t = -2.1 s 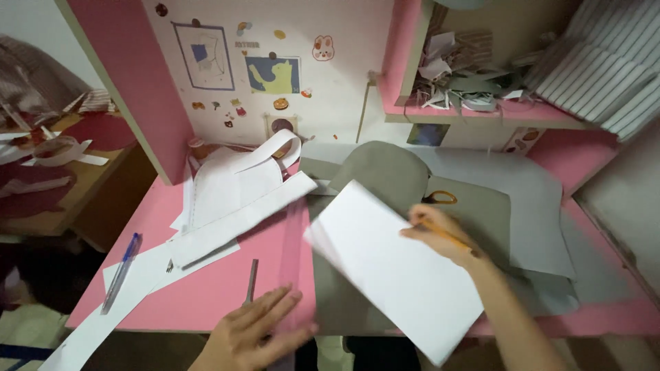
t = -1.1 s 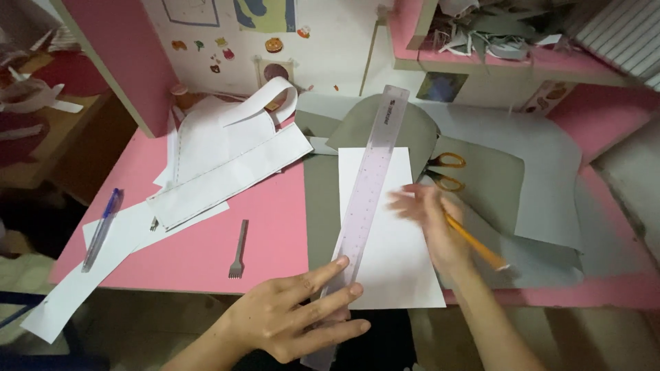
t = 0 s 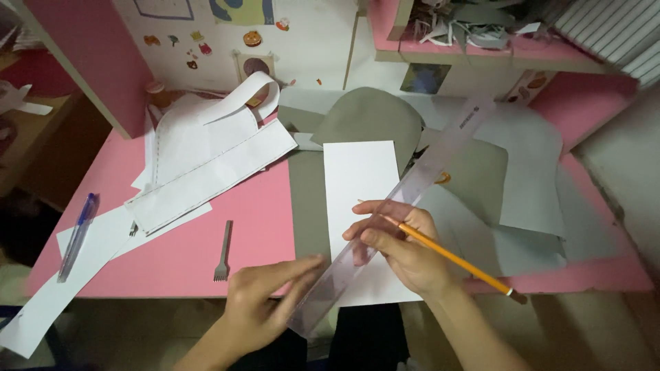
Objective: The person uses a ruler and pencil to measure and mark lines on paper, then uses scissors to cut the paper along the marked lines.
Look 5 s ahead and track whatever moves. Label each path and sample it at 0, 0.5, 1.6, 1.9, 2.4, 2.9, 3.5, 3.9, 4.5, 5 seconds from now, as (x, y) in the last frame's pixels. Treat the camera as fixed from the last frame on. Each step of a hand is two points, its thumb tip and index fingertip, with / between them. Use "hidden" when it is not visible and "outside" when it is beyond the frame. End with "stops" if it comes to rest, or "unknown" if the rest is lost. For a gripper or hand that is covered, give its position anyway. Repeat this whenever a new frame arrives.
white rectangular paper sheet: (366, 216) (366, 216) (353, 227) (346, 237) stops
translucent purple ruler: (397, 211) (423, 210) (316, 260) (338, 255) (347, 239) (335, 229) (332, 215) (332, 215) (333, 218) (333, 222)
orange pencil: (449, 255) (446, 270) (395, 237) (376, 258) (388, 241) (376, 151) (368, 159) (367, 158) (366, 157) (359, 166)
left hand: (311, 277)/(321, 261) (309, 284)/(316, 271) (264, 170)/(255, 150) (322, 176)/(316, 176) (350, 214)/(327, 164) (340, 221)/(323, 165) (336, 220)/(323, 162) (336, 219)/(323, 162) (336, 221)/(325, 164) (337, 222)/(323, 168)
right hand: (363, 234)/(354, 213) (363, 234)/(362, 228) (381, 218)/(390, 195) (362, 231)/(366, 216) (363, 207)/(367, 195) (344, 136)/(344, 152) (336, 146)/(347, 162) (334, 146)/(346, 161) (334, 146)/(344, 160) (334, 153)/(340, 164)

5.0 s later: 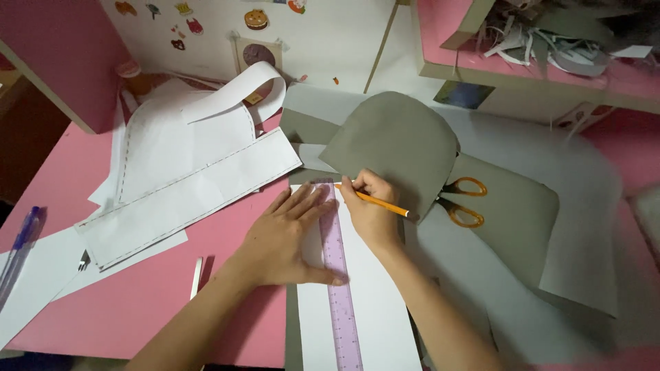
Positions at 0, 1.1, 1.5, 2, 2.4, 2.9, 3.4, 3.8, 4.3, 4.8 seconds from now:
white rectangular paper sheet: (349, 272) (349, 272) (349, 272) (349, 272) (349, 272) (356, 252) (344, 242) stops
translucent purple ruler: (338, 283) (341, 300) (340, 296) (341, 291) (339, 301) (340, 307) (349, 302) (336, 304) stops
orange pencil: (376, 202) (399, 267) (384, 172) (376, 190) (436, 271) (412, 244) (387, 217) (416, 207) (388, 209) (386, 210)
left hand: (343, 287)/(331, 205) (343, 290)/(331, 205) (345, 292)/(334, 204) (343, 286)/(334, 202) (341, 289)/(333, 203) (336, 303)/(337, 211) (360, 295)/(334, 205) (342, 297)/(333, 210) (347, 301)/(333, 215) (345, 303)/(333, 215)
right hand: (347, 181)/(353, 197) (356, 239)/(371, 263) (349, 183)/(356, 195) (344, 173)/(359, 193) (416, 209)/(397, 205) (386, 206)/(405, 226) (367, 187)/(380, 199) (385, 166)/(372, 182) (348, 184)/(353, 203) (346, 188)/(352, 204)

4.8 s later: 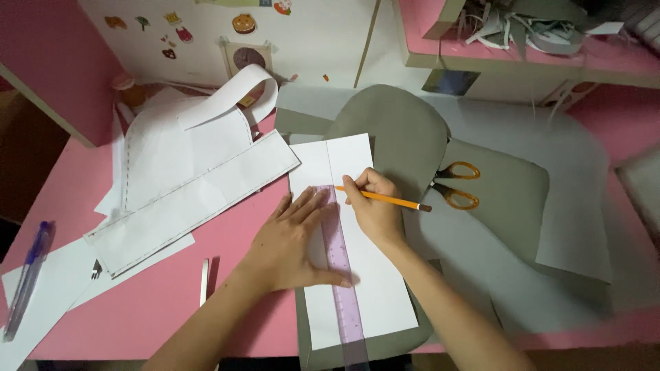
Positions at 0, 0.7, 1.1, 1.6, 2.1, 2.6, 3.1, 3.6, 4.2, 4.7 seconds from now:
orange pencil: (385, 198) (423, 269) (420, 272) (420, 270) (418, 270) (420, 269) (411, 272) (421, 267) (416, 273) (405, 263)
right hand: (344, 180)/(351, 194) (359, 263)/(391, 285) (356, 269)/(387, 287) (358, 266)/(391, 287) (357, 266)/(386, 293) (358, 266)/(385, 293) (355, 265)/(382, 295) (363, 258)/(394, 281) (359, 265)/(387, 288) (353, 264)/(381, 284)

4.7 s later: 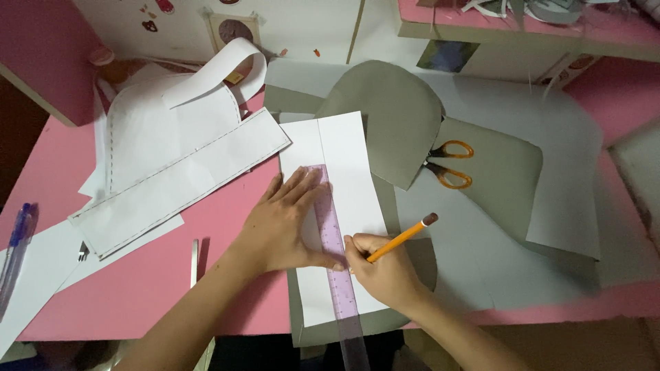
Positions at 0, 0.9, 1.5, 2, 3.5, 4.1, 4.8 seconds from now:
orange pencil: (396, 242) (402, 165) (424, 271) (419, 276) (395, 263) (368, 173) (394, 166)
right hand: (344, 243)/(371, 263) (356, 147)/(356, 178) (361, 252)/(383, 280) (358, 255)/(383, 279) (350, 277)/(377, 296) (330, 188)/(348, 218) (348, 140)/(363, 168)

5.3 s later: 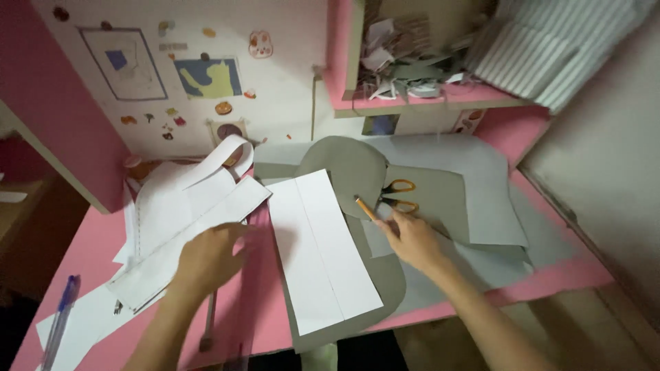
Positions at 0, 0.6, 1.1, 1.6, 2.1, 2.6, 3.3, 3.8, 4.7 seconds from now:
white rectangular paper sheet: (318, 247) (318, 247) (319, 249) (329, 239) (286, 198) (230, 159) (162, 114) (190, 117) (199, 117)
translucent purple ruler: (251, 283) (246, 269) stops
orange pencil: (371, 214) (373, 247) stops
orange-handled scissors: (391, 195) (390, 195) (430, 201) (390, 218) (339, 207) (324, 207) (305, 224) (301, 236) (300, 236)
left hand: (240, 249)/(256, 238) (314, 290)/(273, 228) (318, 281)/(276, 230) (317, 268)/(308, 246) (289, 252)/(274, 214) (246, 194)/(244, 193) (239, 189)/(228, 171) (245, 196)/(231, 170) (251, 201)/(239, 176)
right hand: (378, 224)/(388, 225) (419, 199)/(394, 184) (447, 212)/(447, 210) (382, 230)/(390, 215) (322, 224)/(338, 203) (308, 218)/(315, 203) (305, 223)/(290, 214) (293, 247)/(286, 235) (302, 237)/(288, 231)

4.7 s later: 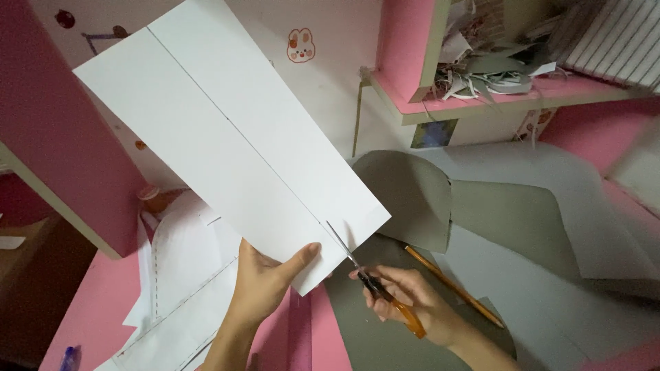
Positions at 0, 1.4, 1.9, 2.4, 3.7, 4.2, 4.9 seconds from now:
white rectangular paper sheet: (237, 132) (248, 132) (241, 126) (245, 131) (258, 152) (257, 158) (287, 169)
left hand: (317, 242)/(292, 206) (315, 246)/(288, 208) (314, 249)/(290, 206) (315, 247)/(292, 208) (314, 248)/(285, 206) (297, 229)/(267, 201) (324, 245)/(289, 208)
right hand: (382, 289)/(353, 277) (366, 316)/(352, 283) (364, 318)/(352, 282) (365, 318)/(352, 282) (363, 312)/(352, 282) (366, 313)/(351, 284) (369, 306)/(354, 275)

